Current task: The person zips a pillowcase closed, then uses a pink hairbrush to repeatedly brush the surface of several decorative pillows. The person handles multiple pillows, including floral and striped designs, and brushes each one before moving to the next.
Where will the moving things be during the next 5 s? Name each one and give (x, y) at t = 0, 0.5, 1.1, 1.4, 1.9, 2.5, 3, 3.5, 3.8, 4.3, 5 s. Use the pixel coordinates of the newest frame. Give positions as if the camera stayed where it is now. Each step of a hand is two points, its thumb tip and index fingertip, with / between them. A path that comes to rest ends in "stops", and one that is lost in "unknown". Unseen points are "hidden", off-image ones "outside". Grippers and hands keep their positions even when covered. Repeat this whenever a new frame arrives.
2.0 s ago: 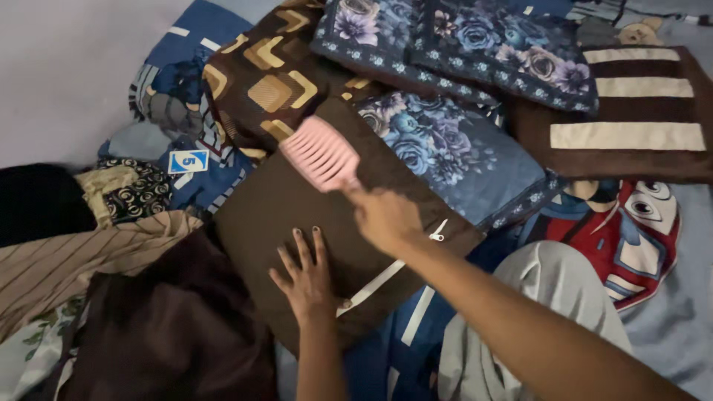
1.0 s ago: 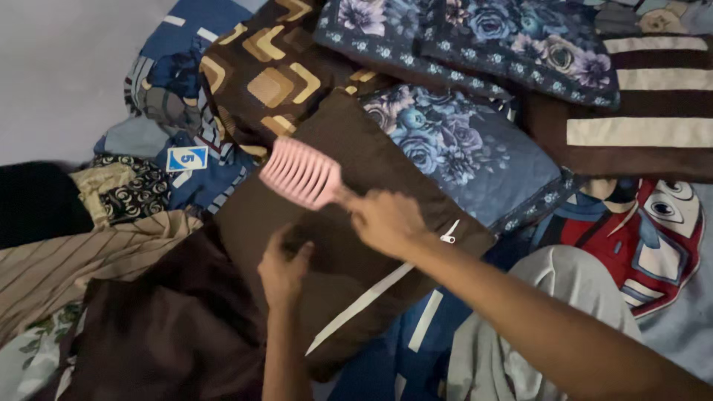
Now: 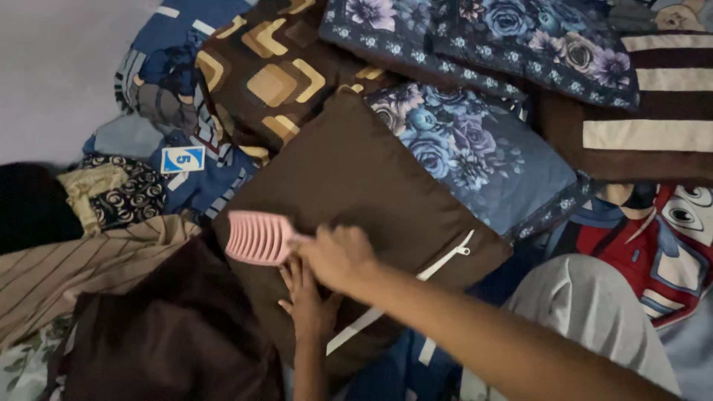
pink hairbrush: (278, 241) (273, 267) (297, 258) (317, 234) (327, 249) (324, 226) (436, 156) (380, 262) (425, 194) (407, 253) (399, 261)
left hand: (345, 286)/(303, 252) (320, 295)/(268, 269) (324, 312)/(280, 287) (323, 312)/(274, 288) (337, 289)/(292, 251) (326, 273)/(292, 249) (333, 285)/(299, 259) (343, 323)/(299, 298) (326, 302)/(276, 285) (358, 325)/(326, 290) (363, 313)/(322, 284)
right hand: (309, 254)/(294, 243) (315, 286)/(290, 266) (330, 285)/(310, 265) (359, 262)/(333, 238) (369, 285)/(339, 258) (366, 272)/(343, 244) (451, 203)/(444, 185) (428, 305)/(400, 273) (451, 249)/(444, 237) (452, 295)/(427, 262) (441, 308)/(421, 268)

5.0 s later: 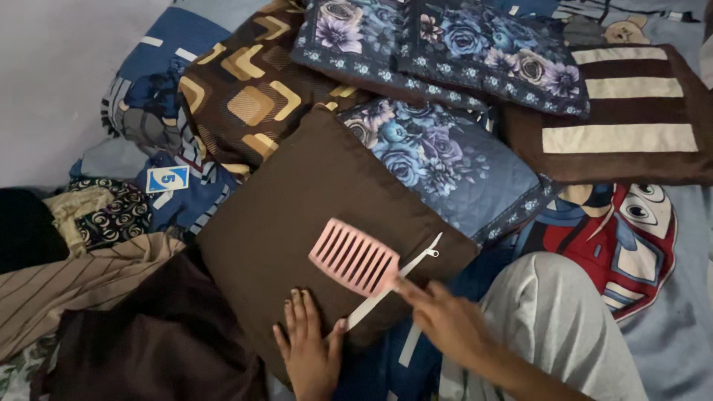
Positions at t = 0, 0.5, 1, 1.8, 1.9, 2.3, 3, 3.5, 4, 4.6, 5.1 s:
pink hairbrush: (374, 270) (380, 257) (402, 202) (397, 203) (395, 194) (377, 183) (373, 172) (367, 147) (374, 183) (309, 185) (277, 176)
brown pillow with white zipper: (328, 241) (339, 249) (323, 248) (332, 253) (332, 242) (324, 243) (327, 237) (304, 216) (302, 238) (322, 231) (328, 228)
left hand: (342, 322)/(302, 295) (365, 329)/(311, 294) (379, 337)/(304, 291) (373, 360)/(310, 289) (375, 358)/(310, 289) (365, 341)/(305, 275) (335, 319)/(303, 259) (324, 305)/(307, 251) (277, 254)/(261, 217) (301, 241)/(264, 212) (263, 208)/(248, 178)
right hand: (415, 313)/(394, 274) (416, 308)/(401, 277) (425, 253)/(414, 216) (406, 258)/(406, 211) (405, 255)/(405, 209) (394, 234)/(386, 193) (389, 213)/(375, 171) (392, 221)/(384, 174) (396, 245)/(389, 190) (349, 220)/(317, 191) (316, 204)/(288, 182)

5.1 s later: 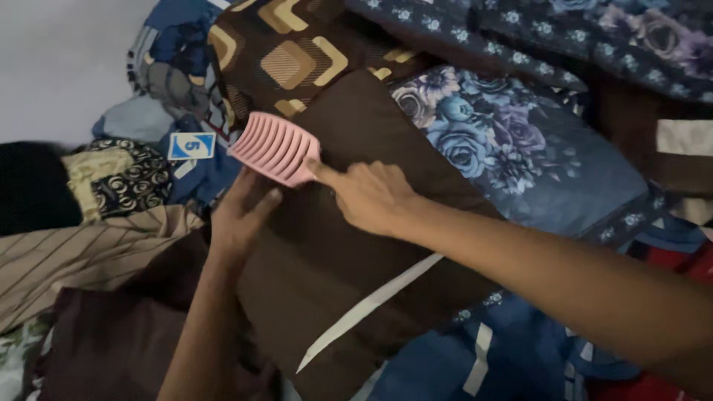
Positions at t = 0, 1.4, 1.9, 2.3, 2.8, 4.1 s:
pink hairbrush: (297, 159) (311, 160) (292, 172) (284, 197) (300, 120) (229, 283)
brown pillow with white zipper: (359, 228) (352, 228) (356, 232) (358, 228) (345, 226) (313, 281)
left hand: (278, 199)/(263, 160) (284, 247)/(234, 233) (276, 251)/(232, 238) (226, 248)/(213, 274) (222, 231)/(232, 222) (242, 312)/(198, 304)
right hand: (345, 198)/(311, 168) (352, 180)/(327, 163) (339, 198)/(308, 180) (334, 219)/(303, 201) (347, 158)/(317, 127) (305, 297)/(262, 280)

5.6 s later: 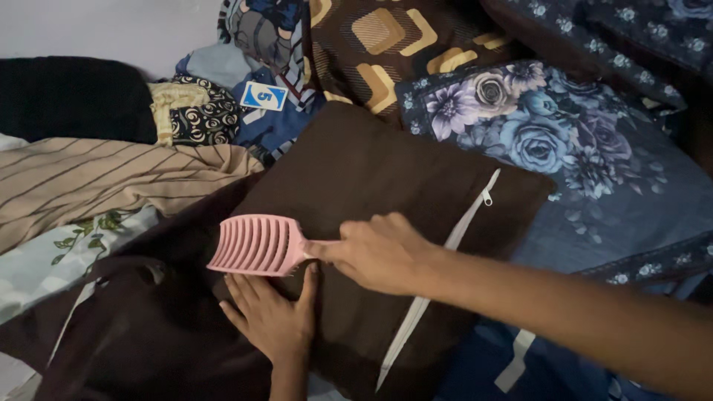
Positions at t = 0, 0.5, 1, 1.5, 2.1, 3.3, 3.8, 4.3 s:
pink hairbrush: (284, 247) (369, 135) (338, 173) (331, 164) (390, 119) (327, 172) (403, 119) (326, 187)
left hand: (315, 266)/(236, 261) (313, 241)/(243, 222) (318, 244)/(253, 223) (347, 216)/(284, 189) (345, 221)/(284, 195) (344, 226)/(285, 202) stops
right hand: (339, 263)/(307, 250) (400, 161)/(388, 153) (381, 201)/(357, 187) (382, 191)/(365, 178) (425, 147)/(401, 126) (385, 196)/(372, 186) (427, 142)/(413, 124) (370, 211)/(348, 192)

